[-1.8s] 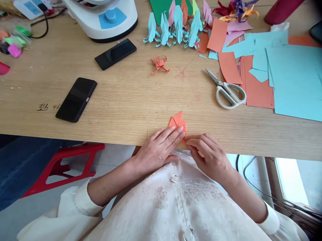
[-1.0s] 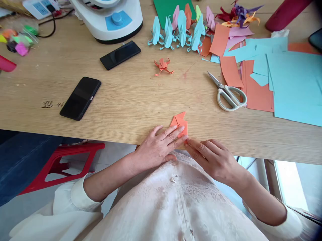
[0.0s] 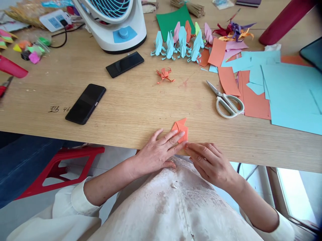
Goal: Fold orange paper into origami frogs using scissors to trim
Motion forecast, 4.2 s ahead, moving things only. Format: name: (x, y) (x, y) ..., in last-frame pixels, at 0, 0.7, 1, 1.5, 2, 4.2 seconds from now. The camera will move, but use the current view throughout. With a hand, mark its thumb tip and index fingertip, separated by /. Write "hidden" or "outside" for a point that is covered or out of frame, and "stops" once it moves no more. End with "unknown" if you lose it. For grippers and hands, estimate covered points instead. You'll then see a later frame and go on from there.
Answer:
partly folded orange origami paper: (181, 131) (181, 131) (180, 132) (180, 132) (180, 133) (179, 105)
left hand: (178, 167)/(187, 143) (177, 168)/(185, 142) (172, 137)/(175, 122) (173, 137)/(179, 109) (170, 133)/(182, 110) (187, 106)/(184, 99)
right hand: (195, 157)/(186, 150) (194, 159)/(183, 152) (194, 158)/(183, 153) (193, 157)/(185, 152) (193, 157)/(185, 154) (197, 122)/(195, 129)

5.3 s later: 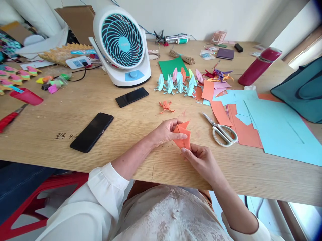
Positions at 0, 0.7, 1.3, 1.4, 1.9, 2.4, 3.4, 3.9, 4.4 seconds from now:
partly folded orange origami paper: (183, 136) (188, 132) (190, 133) (188, 133) (182, 135) (181, 152) (188, 142) (179, 150) (181, 152)
left hand: (191, 138)/(186, 128) (193, 144)/(187, 143) (191, 137)/(183, 140) (192, 139)/(188, 138) (189, 136)/(186, 135) (186, 152)/(183, 152) (186, 143)/(183, 135) (173, 147)/(174, 147) (177, 153)/(181, 152)
right hand: (181, 149)/(187, 161) (185, 146)/(188, 157) (186, 147)/(192, 159) (185, 147)/(194, 159) (185, 150)/(191, 163) (186, 150)/(181, 139) (190, 141)/(191, 141) (188, 146)/(187, 147) (187, 151)/(184, 150)

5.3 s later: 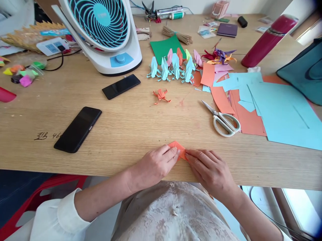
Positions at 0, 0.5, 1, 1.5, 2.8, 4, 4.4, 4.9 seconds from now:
left hand: (173, 160)/(180, 152) (171, 161)/(180, 153) (178, 152)/(178, 155) (178, 150)/(177, 153) (176, 147)/(176, 151) (178, 147)/(176, 151) (174, 149)/(176, 151) (173, 149)/(176, 152)
right hand: (192, 163)/(184, 157) (190, 164)/(183, 158) (191, 159)/(186, 159) (188, 156)/(187, 159) (190, 150)/(192, 154) (196, 162)/(187, 156) (196, 162)/(187, 157) (191, 150)/(191, 154)

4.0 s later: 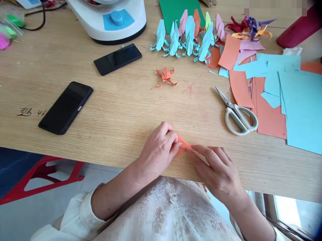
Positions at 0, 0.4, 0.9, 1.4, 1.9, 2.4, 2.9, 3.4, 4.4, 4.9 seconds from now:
partly folded orange origami paper: (182, 145) (180, 145) (180, 145) (180, 145) (179, 145) (181, 145) (182, 146) (182, 146) (202, 109) (198, 96)
left hand: (179, 141)/(176, 145) (174, 142)/(175, 146) (173, 143)/(175, 146) (173, 142)/(175, 146) (174, 141)/(178, 144) (174, 143)/(178, 144) (174, 143)/(178, 143) (174, 143)/(179, 140) (211, 107)/(206, 101) (207, 89)/(195, 88)
right hand: (198, 160)/(188, 152) (198, 160)/(187, 153) (193, 146)/(193, 150) (192, 146)/(192, 151) (192, 159)/(181, 157) (197, 160)/(186, 159) (207, 162)/(195, 157) (203, 161)/(197, 151) (220, 118)/(207, 108) (208, 93)/(200, 97)

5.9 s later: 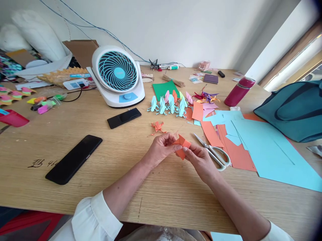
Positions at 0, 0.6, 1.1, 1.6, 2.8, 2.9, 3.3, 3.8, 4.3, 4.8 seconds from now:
partly folded orange origami paper: (182, 147) (180, 147) (181, 151) (180, 153) (187, 150) (186, 150) (186, 149) (186, 150) (185, 149) (187, 146)
left hand: (186, 146)/(176, 145) (177, 139)/(174, 138) (179, 141)/(179, 137) (183, 145)/(178, 144) (181, 148)/(188, 141) (180, 146)/(186, 140) (178, 145)/(184, 141) (181, 147)/(183, 146) (183, 148)/(184, 145) (183, 149)/(182, 148)

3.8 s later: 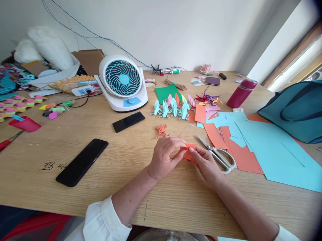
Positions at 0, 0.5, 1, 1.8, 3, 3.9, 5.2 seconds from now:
partly folded orange origami paper: (190, 152) (189, 151) (190, 149) (190, 150) (191, 149) (193, 161) (194, 163)
left hand: (185, 149)/(187, 148) (187, 150)/(187, 147) (187, 151)/(186, 150) (189, 149)/(184, 148) (189, 152)/(188, 150) (189, 151)/(187, 155) (191, 155)/(185, 159)
right hand: (189, 149)/(181, 149) (189, 149)/(181, 149) (192, 148)/(185, 152) (196, 150)/(190, 144) (198, 149)/(192, 143) (192, 156)/(193, 165) (193, 158)/(194, 166)

